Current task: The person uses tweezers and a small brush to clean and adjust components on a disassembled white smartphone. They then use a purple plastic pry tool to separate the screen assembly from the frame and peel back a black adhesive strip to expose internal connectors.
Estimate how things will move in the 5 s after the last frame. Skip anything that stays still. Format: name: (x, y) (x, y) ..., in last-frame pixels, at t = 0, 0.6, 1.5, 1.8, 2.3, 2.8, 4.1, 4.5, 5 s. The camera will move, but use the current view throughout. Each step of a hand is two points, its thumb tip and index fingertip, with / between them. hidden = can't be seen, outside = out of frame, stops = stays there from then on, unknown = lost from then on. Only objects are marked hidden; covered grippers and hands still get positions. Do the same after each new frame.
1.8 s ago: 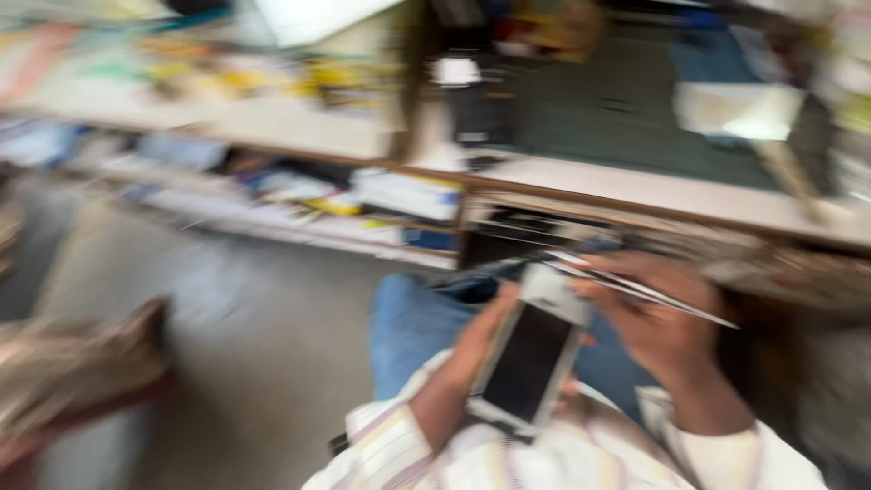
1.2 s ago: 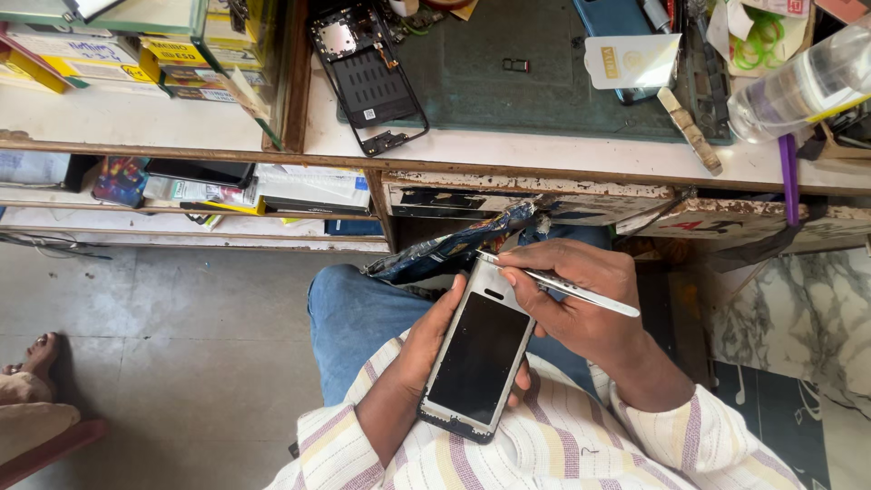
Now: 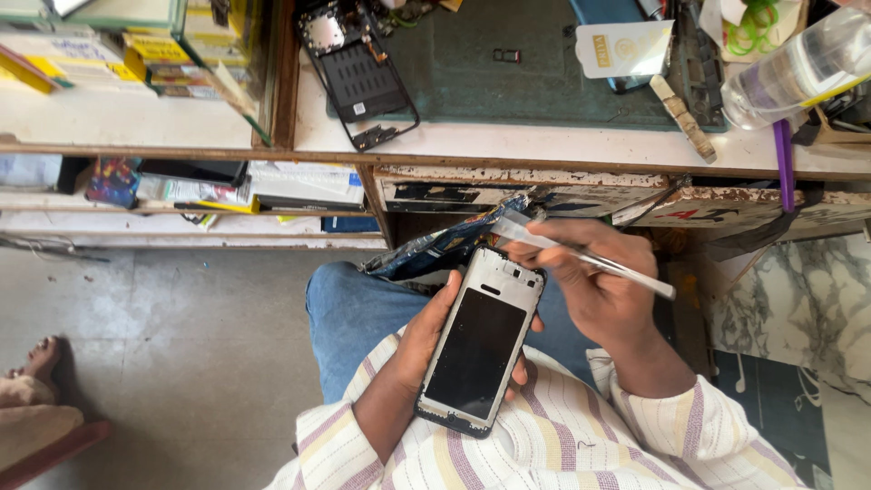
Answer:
disassembled smartphone frame, silver and black: (480, 342) (440, 346) (452, 325) (470, 328) (472, 340) (476, 341) (463, 354) (463, 357) (451, 360)
metal tweezers: (593, 260) (595, 96) (566, 106) stops
small dark cleaning brush: hidden hidden hidden (493, 306) (473, 300) (435, 378) (524, 254) (515, 263) (554, 284)
left hand: (447, 271)/(523, 287) (413, 279)/(476, 268) (419, 263)/(483, 254) (450, 262)/(512, 291) (452, 272)/(510, 307) (454, 286)/(502, 317) (439, 287)/(499, 280) (447, 294)/(493, 277) (435, 305)/(480, 276)
right hand: (536, 254)/(524, 231) (562, 121)/(600, 133) unknown

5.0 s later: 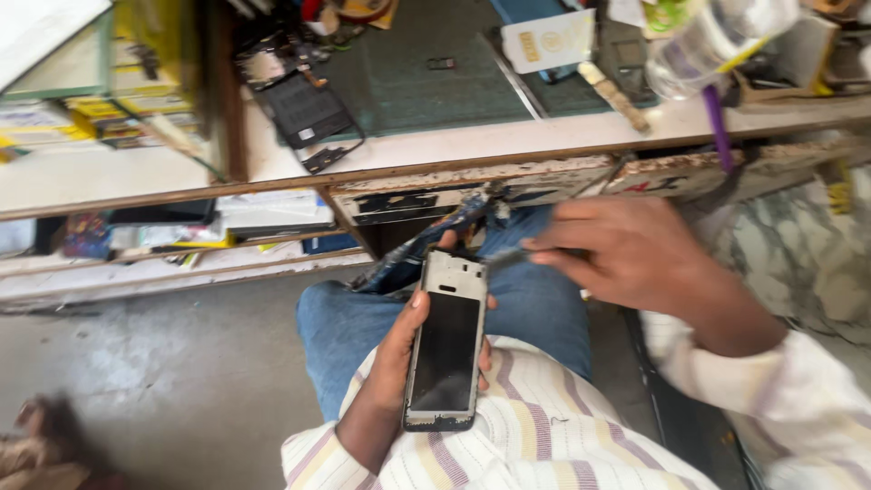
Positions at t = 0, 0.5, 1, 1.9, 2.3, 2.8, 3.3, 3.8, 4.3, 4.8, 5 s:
disassembled smartphone frame, silver and black: (446, 340) (449, 342) (452, 352) (448, 351) (447, 355) (445, 351) (436, 343) (403, 319) (393, 311) (375, 303) (377, 309)
small dark cleaning brush: (531, 253) (526, 249) (540, 254) (521, 331) (517, 350) (514, 362) (507, 368) (494, 377) (490, 361) (476, 356) (496, 315)
left hand: (422, 290)/(463, 258) (416, 296)/(454, 253) (420, 310)/(459, 252) (418, 314)/(462, 254) (417, 313)/(461, 252) (415, 310)/(458, 252) (398, 305)/(433, 249) (351, 286)/(368, 227) (341, 284)/(366, 232) (320, 280)/(334, 222) (326, 282)/(331, 221)
right hand: (530, 259)/(525, 245) (543, 260)/(535, 241) (555, 266)/(547, 248) (534, 346)/(530, 336) (525, 354)/(529, 347) (520, 370)/(516, 354) (525, 375)/(524, 361) (511, 383)/(511, 367) (502, 367)/(500, 353) (495, 352)/(491, 334) (501, 326)/(494, 309)

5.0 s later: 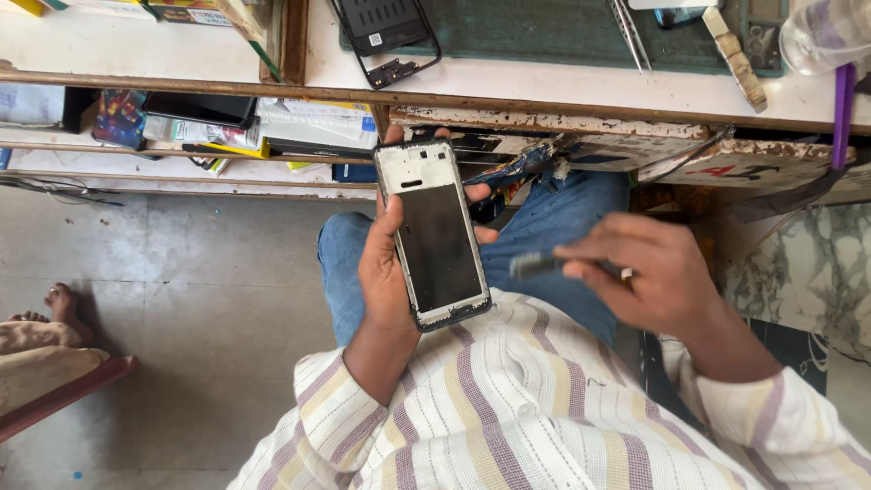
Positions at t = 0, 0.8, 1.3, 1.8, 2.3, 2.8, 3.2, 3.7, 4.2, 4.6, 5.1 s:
disassembled smartphone frame, silver and black: (433, 233) (487, 277) (491, 282) (493, 285) (490, 288) (486, 286) (492, 288) (510, 300) (505, 301) (504, 293) (522, 305)
small dark cleaning brush: (551, 261) (562, 262) (570, 258) (567, 269) (547, 332) (550, 334) (552, 334) (561, 208) (561, 218) (598, 203) (542, 233)
left hand: (389, 195)/(398, 132) (469, 238)/(488, 184) (475, 244)/(498, 196) (480, 244)/(505, 197) (479, 248)/(503, 198) (473, 247)/(498, 199) (476, 250)/(504, 197) (497, 251)/(529, 204) (488, 249)/(516, 192) (455, 228)/(523, 191) (413, 245)/(551, 222)
right hand: (554, 274)/(550, 255) (559, 284)/(566, 272) (571, 273)/(576, 263) (582, 274)/(584, 265) (569, 314)/(587, 307) (561, 316)/(575, 312) (564, 320)/(573, 311) (587, 228)/(594, 208) (591, 233)/(603, 220) (627, 226)/(631, 204) (552, 255)/(552, 247)

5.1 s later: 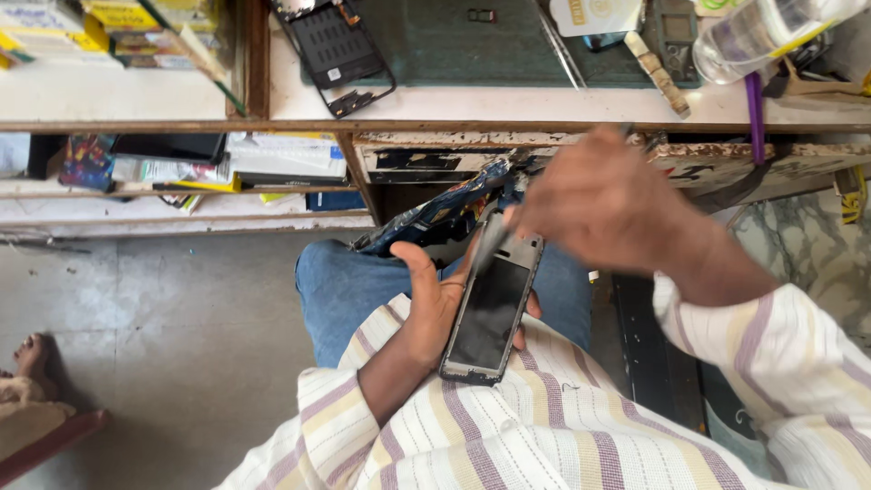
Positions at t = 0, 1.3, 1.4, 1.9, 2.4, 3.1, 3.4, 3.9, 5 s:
disassembled smartphone frame, silver and black: (491, 299) (494, 296) (484, 299) (486, 302) (483, 304) (498, 314) (495, 315) (489, 309) (451, 291)
small dark cleaning brush: (501, 231) (496, 222) (480, 278) (489, 266) (480, 272) (527, 219) (535, 223) (558, 261) (588, 193)
left hand: (388, 251)/(512, 224) (387, 251)/(529, 267) (384, 252)/(528, 265) (386, 251)/(521, 266) (388, 248)/(517, 267) (484, 264)/(516, 236) (483, 269)/(509, 228) (479, 273)/(503, 226) (427, 253)/(445, 195)
right hand: (512, 250)/(511, 242) (510, 247)/(503, 254) (508, 244)/(495, 250) (526, 232)/(534, 241) (515, 229)/(519, 244) (558, 226)/(570, 213) (569, 237)/(576, 225) (574, 270)/(579, 265) (619, 211)/(620, 204)

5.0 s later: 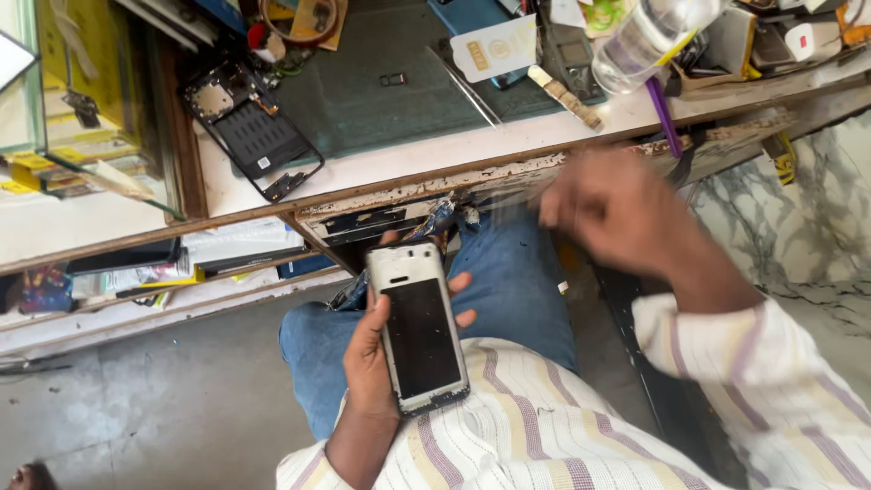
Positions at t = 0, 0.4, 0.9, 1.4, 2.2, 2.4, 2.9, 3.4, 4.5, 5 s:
disassembled smartphone frame, silver and black: (418, 327) (431, 328) (411, 309) (307, 333) (389, 345) (388, 338) (419, 315) (427, 315) (439, 319) (441, 317)
small dark cleaning brush: (528, 204) (558, 67) hidden hidden hidden hidden hidden hidden hidden hidden
small metal blade on a braided cord: hidden hidden (546, 214) (640, 371) (665, 235) (627, 227) (580, 240) (507, 316) (471, 333) (443, 380)
left hand: (384, 296)/(395, 235) (376, 279)/(426, 227) (371, 258)/(426, 224) (261, 309)/(272, 237) (356, 308)/(378, 247) (359, 302)/(377, 244) (349, 272)/(422, 235) (353, 270)/(427, 239) (378, 269)/(440, 248) (392, 271)/(438, 247)
right hand: (559, 215)/(559, 208) (576, 93)/(580, 83) (524, 205)/(530, 194) (621, 350)/(631, 356) (666, 238)/(681, 222) (639, 241)/(658, 212) (599, 236)/(586, 198) (502, 315)/(502, 298) (472, 344)/(466, 330) (439, 399)/(425, 387)

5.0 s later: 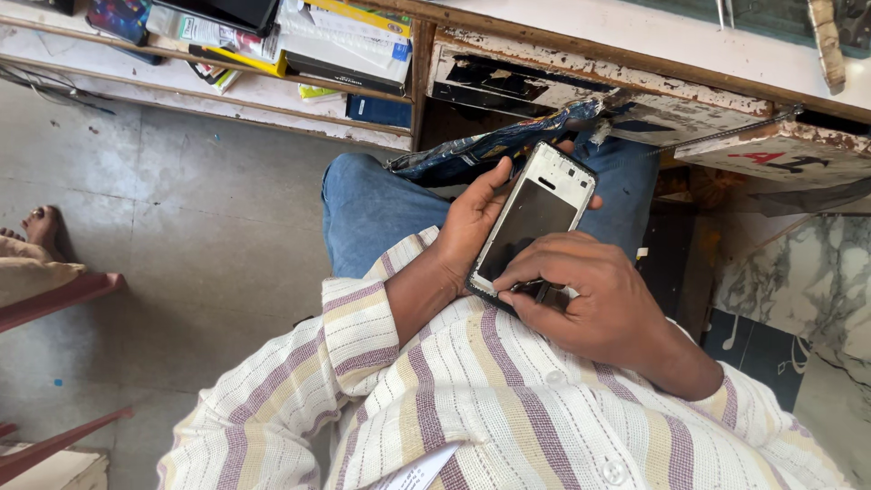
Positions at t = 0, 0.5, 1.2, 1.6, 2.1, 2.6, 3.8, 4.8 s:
disassembled smartphone frame, silver and black: (532, 227) (542, 234) (545, 235) (541, 226) (533, 224) (527, 232) (535, 237) (537, 255)
small metal blade on a braided cord: (524, 287) (520, 281) (515, 277) (513, 276) (523, 261) (547, 208) (551, 157) (565, 181)
left hand: (506, 157)/(568, 153) (521, 173)/(570, 185) (524, 170)/(582, 198) (510, 154)/(582, 163) (481, 147)/(564, 162) (461, 155)/(558, 171) (510, 184)/(529, 130) (509, 274)/(525, 165)
right hand: (512, 303)/(503, 286) (508, 295)/(502, 279) (498, 290)/(497, 277) (492, 291)/(500, 276) (501, 274)/(512, 266) (526, 216)/(537, 207) (542, 153)/(555, 156) (543, 191)/(561, 193)

